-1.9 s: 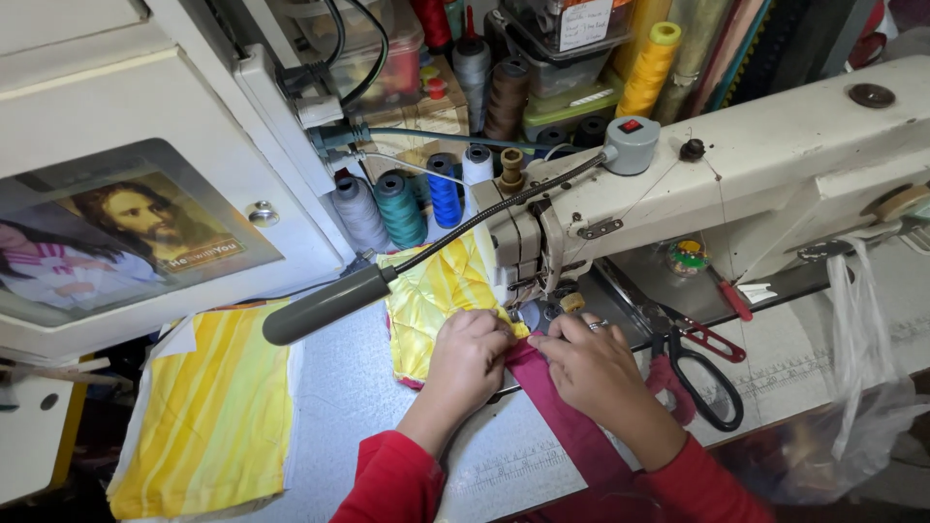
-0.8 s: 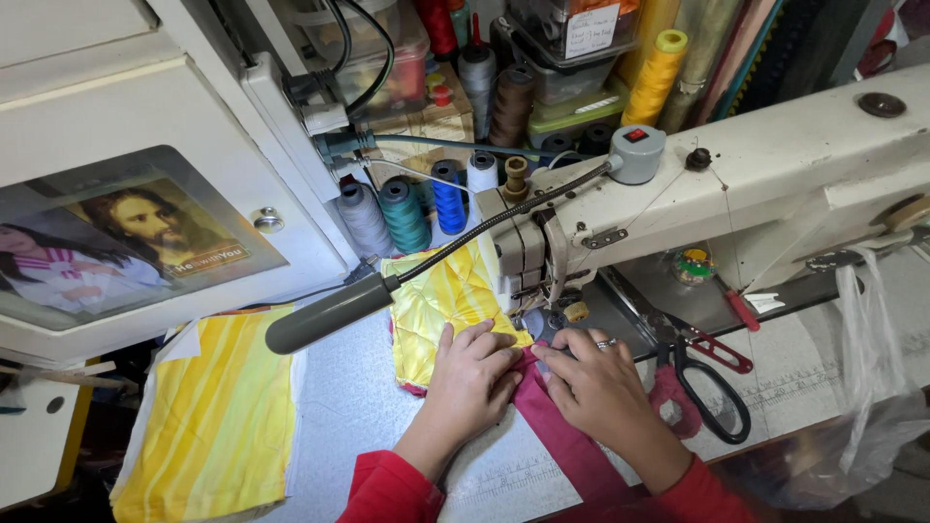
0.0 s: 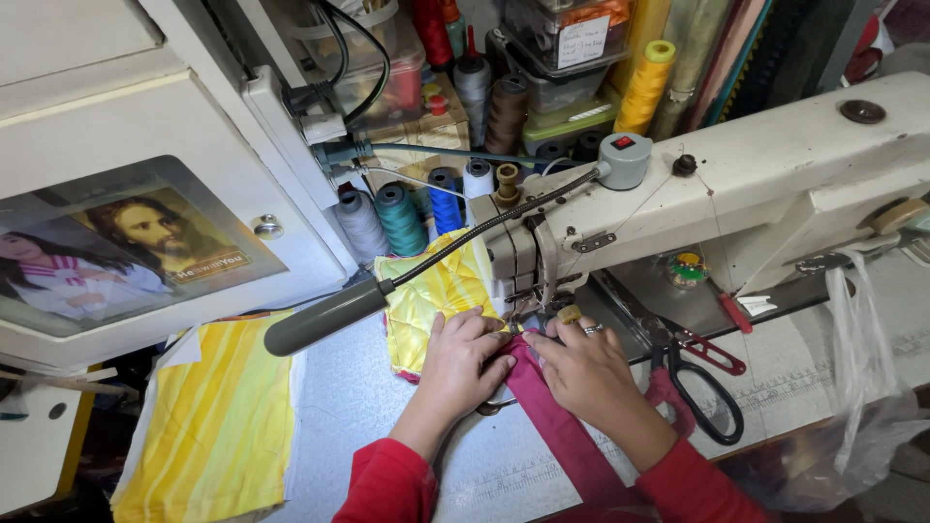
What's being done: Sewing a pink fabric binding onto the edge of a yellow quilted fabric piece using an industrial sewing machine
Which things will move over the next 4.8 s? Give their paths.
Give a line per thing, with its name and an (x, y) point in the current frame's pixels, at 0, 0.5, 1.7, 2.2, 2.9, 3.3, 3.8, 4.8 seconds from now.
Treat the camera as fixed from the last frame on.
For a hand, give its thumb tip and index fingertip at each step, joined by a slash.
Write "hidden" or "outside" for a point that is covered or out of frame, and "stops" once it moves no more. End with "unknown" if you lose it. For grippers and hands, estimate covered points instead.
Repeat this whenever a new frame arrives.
left hand: (513, 362)/(507, 342) (509, 349)/(494, 339) (519, 377)/(510, 353) (524, 378)/(513, 346) (526, 382)/(516, 345) (525, 377)/(515, 343) (525, 377)/(516, 344) (525, 390)/(517, 354)
right hand: (551, 363)/(530, 340) (555, 412)/(564, 377) (569, 485)/(553, 439) (589, 480)/(573, 467) (786, 312)/(824, 266) (776, 309)/(808, 261) (796, 299)/(787, 288) (795, 302)/(801, 275)

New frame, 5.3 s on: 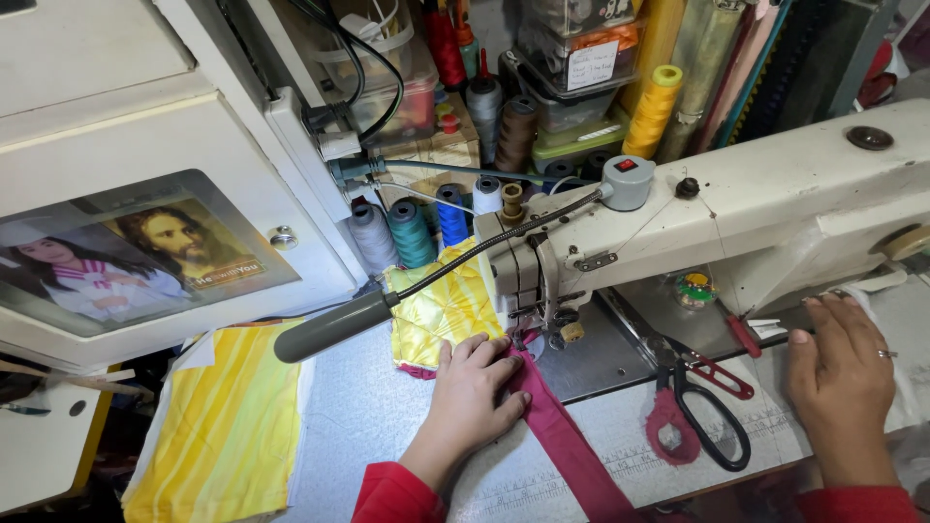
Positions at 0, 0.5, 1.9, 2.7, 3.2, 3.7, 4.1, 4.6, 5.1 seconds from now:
yellow quilted fabric piece: (445, 312) (446, 318) (422, 361) (417, 389) (399, 400) (398, 397) (393, 401) (392, 403) (371, 413)
pink fabric binding strip: (562, 439) (565, 448) (567, 451) (554, 471) (541, 496) (524, 500) (517, 493) (512, 499) (492, 513)
small red thread snips: (716, 375) (716, 375) (716, 375) (716, 375) (716, 375) (699, 369) (670, 387) (515, 432) (607, 382)
left hand: (527, 399)/(518, 364) (529, 407)/(520, 372) (517, 422)/(492, 383) (506, 461)/(485, 436) (515, 441)/(505, 372) (493, 473)/(519, 375) (492, 471)/(513, 365) (489, 471)/(513, 367) (446, 463)/(453, 459)

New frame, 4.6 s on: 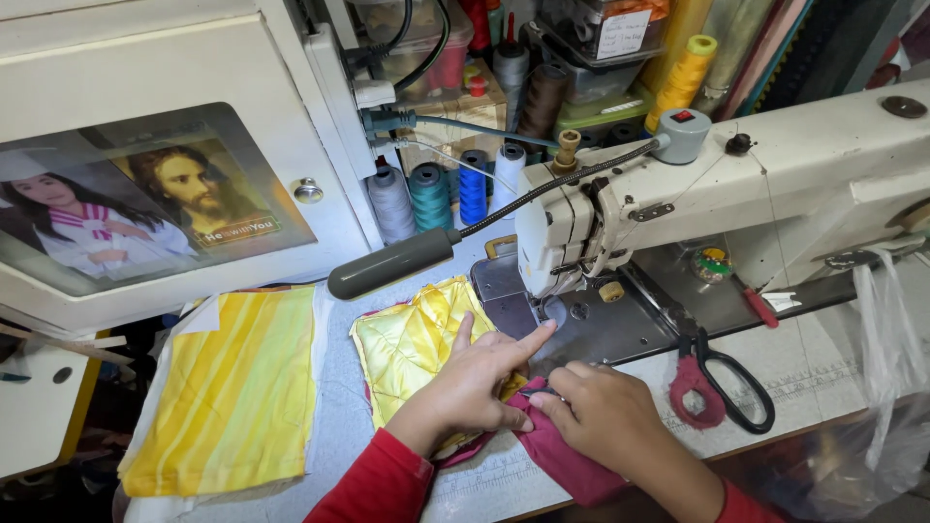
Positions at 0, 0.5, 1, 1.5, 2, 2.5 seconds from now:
yellow quilted fabric piece: (429, 360) (403, 373) (396, 379) (392, 370) (405, 363) (406, 367)
pink fabric binding strip: (559, 453) (537, 469) (526, 463) (526, 463) (543, 468) (545, 456)
large scissors with black and pink handles: (695, 352) (698, 339) (716, 315) stops
small red thread snips: (552, 392) (642, 345) (636, 329) (665, 330) (665, 330) (642, 329)
left hand: (529, 429)/(553, 326) (483, 423)/(490, 419) (460, 373)/(481, 355) (473, 386)/(480, 354) (527, 391)/(527, 392) (510, 349)/(506, 350)
right hand: (540, 399)/(571, 403) (622, 349)/(642, 331) (621, 344)/(628, 311) (510, 397)/(509, 392) (572, 379)/(570, 390) (648, 345)/(644, 327)

